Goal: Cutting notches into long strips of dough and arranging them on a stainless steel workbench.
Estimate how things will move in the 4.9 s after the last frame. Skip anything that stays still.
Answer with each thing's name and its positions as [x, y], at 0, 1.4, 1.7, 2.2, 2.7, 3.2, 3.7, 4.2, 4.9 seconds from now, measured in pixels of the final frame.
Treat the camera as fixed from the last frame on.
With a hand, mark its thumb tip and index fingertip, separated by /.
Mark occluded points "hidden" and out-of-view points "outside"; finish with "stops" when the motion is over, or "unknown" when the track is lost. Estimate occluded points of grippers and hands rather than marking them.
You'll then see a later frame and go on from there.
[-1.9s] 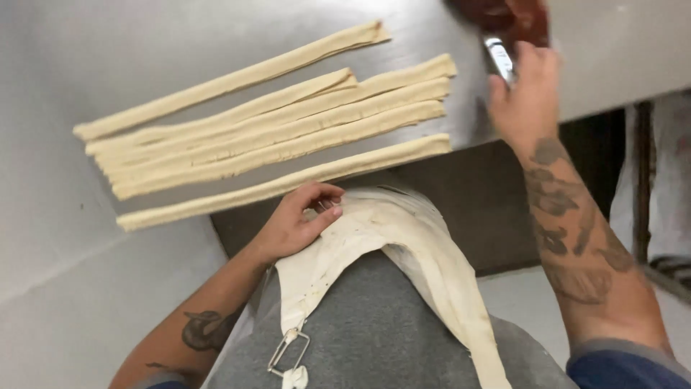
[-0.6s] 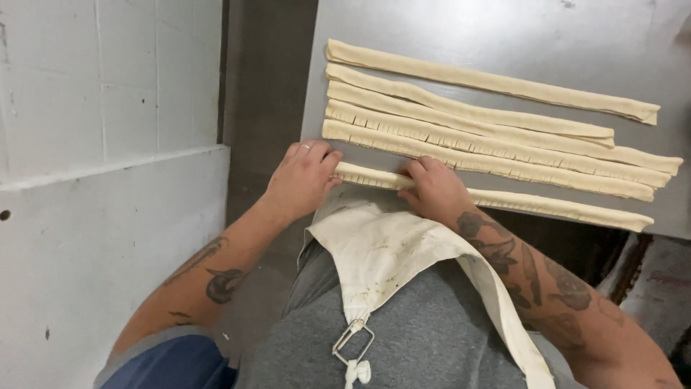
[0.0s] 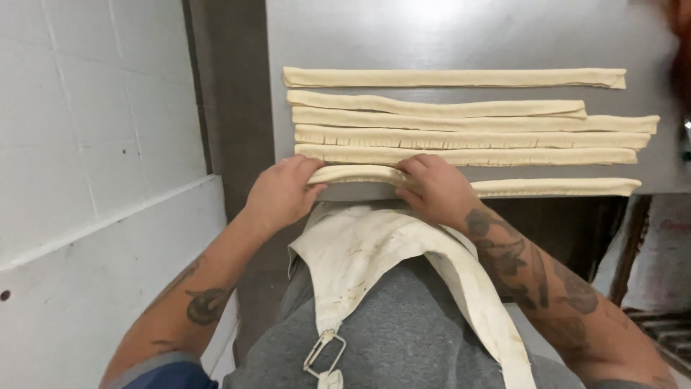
long notched dough strip: [470, 188] [479, 192] [497, 165] [484, 48] [476, 40] stops
shorter folded dough strip: [434, 109] [434, 109] [434, 109] [434, 109] [436, 122] [427, 103] [420, 93] [421, 92] [447, 169]
long smooth folded dough strip: [456, 78] [456, 78] [456, 78] [456, 78] [456, 78] [456, 78] [456, 78] [448, 85] [474, 164]
left hand: [323, 188]/[322, 165] [390, 181]/[367, 180] [413, 177]/[378, 171] [381, 47]/[352, 36] [354, 117]/[346, 100] [353, 84]/[341, 85] [319, 77]/[302, 67] [313, 98]/[295, 83] [331, 199]/[321, 188]
right hand: [400, 194]/[399, 169] [555, 206]/[553, 209] [617, 202]/[615, 202] [601, 53]/[610, 62] [483, 126]/[480, 103] [509, 91]/[507, 99] [500, 80]/[508, 65] [507, 108]/[521, 91] [572, 182]/[565, 156]

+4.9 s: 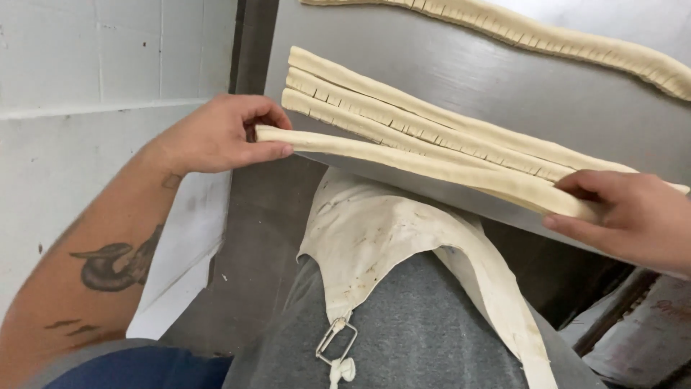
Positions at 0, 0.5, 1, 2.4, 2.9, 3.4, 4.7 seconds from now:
shorter folded dough strip: [432, 166] [399, 169] [411, 171] [396, 165] [410, 169] [410, 170] [431, 180]
long smooth folded dough strip: [459, 170] [420, 176] [418, 169] [416, 167] [439, 174] [426, 169] [447, 189]
left hand: [289, 153]/[287, 139] [284, 144]/[280, 122] [276, 138]/[278, 122] [506, 200]/[537, 179] [506, 216]/[517, 203] [492, 205]/[500, 189] [278, 134]/[268, 109]
right hand: [549, 223]/[556, 195] [481, 197]/[512, 183] [351, 165]/[346, 142] [542, 222]/[557, 206] [514, 245]/[535, 222] [538, 222]/[548, 203] [383, 175]/[385, 153]

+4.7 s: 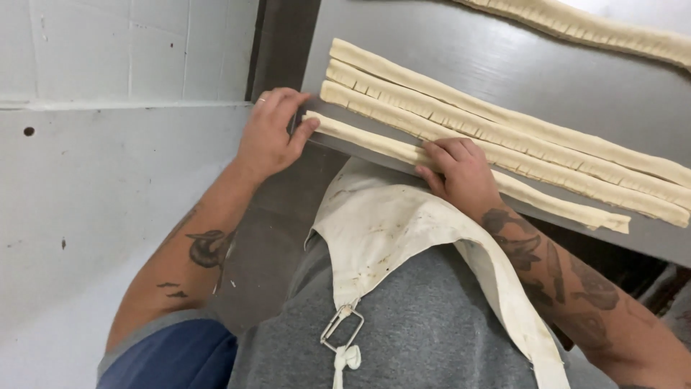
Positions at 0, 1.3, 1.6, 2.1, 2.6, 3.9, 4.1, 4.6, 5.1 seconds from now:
shorter folded dough strip: [470, 173] [432, 172] [449, 173] [463, 175] [495, 187] [480, 186] [464, 178] [443, 174] [457, 175]
long smooth folded dough strip: [491, 179] [447, 170] [462, 170] [472, 174] [505, 188] [486, 184] [469, 177] [453, 174] [464, 176]
left hand: [319, 124]/[309, 98] [392, 171]/[399, 151] [410, 178]/[417, 150] [448, 187]/[446, 157] [510, 208]/[519, 177] [387, 159]/[392, 147] [375, 171]/[386, 139] [319, 139]/[320, 120] [329, 147]/[331, 119]
right hand: [419, 168]/[422, 145] [498, 204]/[511, 176] [499, 201]/[514, 177] [538, 219]/[556, 187] [560, 223]/[571, 200] [413, 180]/[421, 156] [396, 175]/[404, 149] [375, 160]/[375, 143] [391, 173]/[395, 143]

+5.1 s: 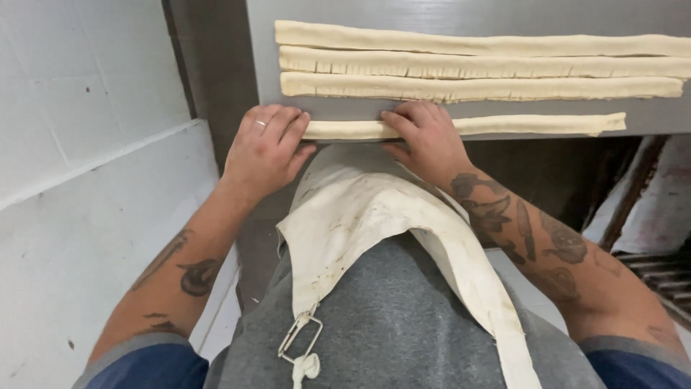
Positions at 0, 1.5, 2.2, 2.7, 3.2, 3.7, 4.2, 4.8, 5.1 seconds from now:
metal utility knife: outside outside outside outside [521, 204] [432, 247] [320, 203] [293, 152] [298, 163]
shorter folded dough strip: [459, 126] [476, 128] [465, 131] [446, 132] [461, 139] [412, 144] [358, 141] [341, 139] [353, 138]
long smooth folded dough strip: [466, 124] [482, 124] [472, 127] [496, 131] [470, 136] [419, 141] [362, 138] [344, 137] [356, 134]
left hand: [317, 146]/[308, 115] [587, 140]/[588, 110] [581, 140]/[581, 118] [490, 143]/[496, 122] [284, 155]/[281, 129] [298, 148]/[292, 134] [287, 144]/[295, 132] [288, 138]/[294, 127] [291, 139]/[295, 128]
right hand: [386, 147]/[381, 115] [665, 109]/[690, 84] outside outside [516, 214]/[505, 207] [426, 252]/[416, 246] [312, 211]/[315, 205] [288, 166]/[296, 167] [292, 179]/[297, 184]

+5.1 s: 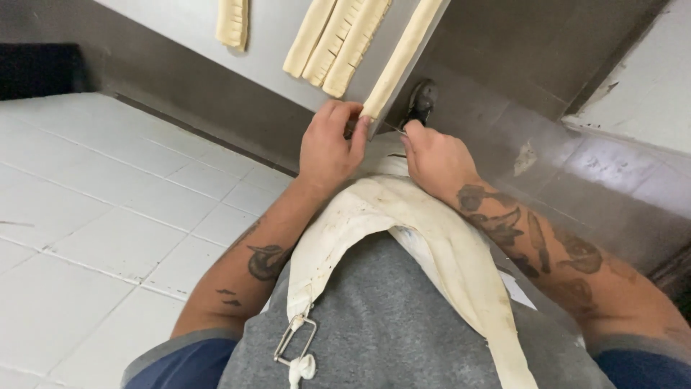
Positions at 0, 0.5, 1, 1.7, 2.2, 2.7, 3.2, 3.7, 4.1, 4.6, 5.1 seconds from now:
metal utility knife: [396, 130] [392, 119] [404, 113] [405, 98] [421, 99] [414, 81] [427, 73] [429, 67] [447, 56] [443, 42] [450, 25]
shorter folded dough strip: [402, 57] [409, 45] [415, 31] [425, 7] [426, 8] [427, 4] outside outside outside outside outside
long smooth folded dough strip: [401, 52] [408, 39] [414, 25] [425, 0] [426, 2] outside outside outside outside outside outside
left hand: [368, 119]/[362, 110] [374, 115]/[363, 108] [379, 109]/[366, 102] [387, 100]/[371, 92] [389, 90]/[373, 83] [394, 79]/[377, 76] [401, 71]/[383, 66] [405, 61]/[388, 56] [412, 52]/[393, 49] [415, 38]/[399, 36] [422, 30]/[404, 26]
right hand: [405, 143]/[414, 142] [402, 132]/[407, 132] [412, 128]/[417, 128] [416, 117]/[418, 114] [425, 116]/[431, 117] [423, 101]/[425, 98] [430, 91]/[435, 91] [439, 90]/[442, 89] [448, 78]/[452, 79] [450, 70]/[452, 71] [454, 59]/[455, 57]

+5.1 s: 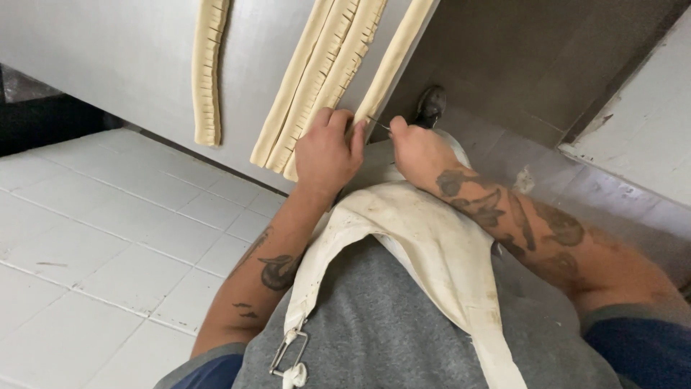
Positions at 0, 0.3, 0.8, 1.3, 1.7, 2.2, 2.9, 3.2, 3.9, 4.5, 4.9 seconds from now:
metal utility knife: [383, 126] [385, 120] [398, 111] [400, 101] [408, 95] [410, 88] [415, 70] [421, 66] [427, 55] [432, 39] [445, 32]
shorter folded dough strip: [388, 67] [388, 64] [390, 62] [396, 55] [397, 49] [399, 45] [401, 39] [409, 28] [415, 11] [418, 4] outside
long smooth folded dough strip: [387, 62] [388, 58] [390, 55] [397, 47] [398, 39] [400, 35] [403, 27] [411, 15] outside outside outside
left hand: [363, 126]/[351, 120] [367, 115]/[354, 112] [371, 109]/[357, 106] [377, 98]/[364, 95] [382, 91]/[368, 86] [383, 79]/[371, 75] [395, 61]/[378, 60] [401, 50]/[382, 53] [407, 31]/[389, 37] [413, 21]/[392, 29] [420, 11]/[397, 21]
right hand: [398, 143]/[401, 139] [400, 134]/[403, 134] [408, 125]/[417, 128] [414, 113]/[421, 116] [419, 111]/[429, 113] [427, 105]/[430, 105] [431, 86]/[433, 84] [437, 83]/[438, 79] [448, 73]/[447, 68] [452, 59]/[453, 56] [460, 42]/[463, 44]

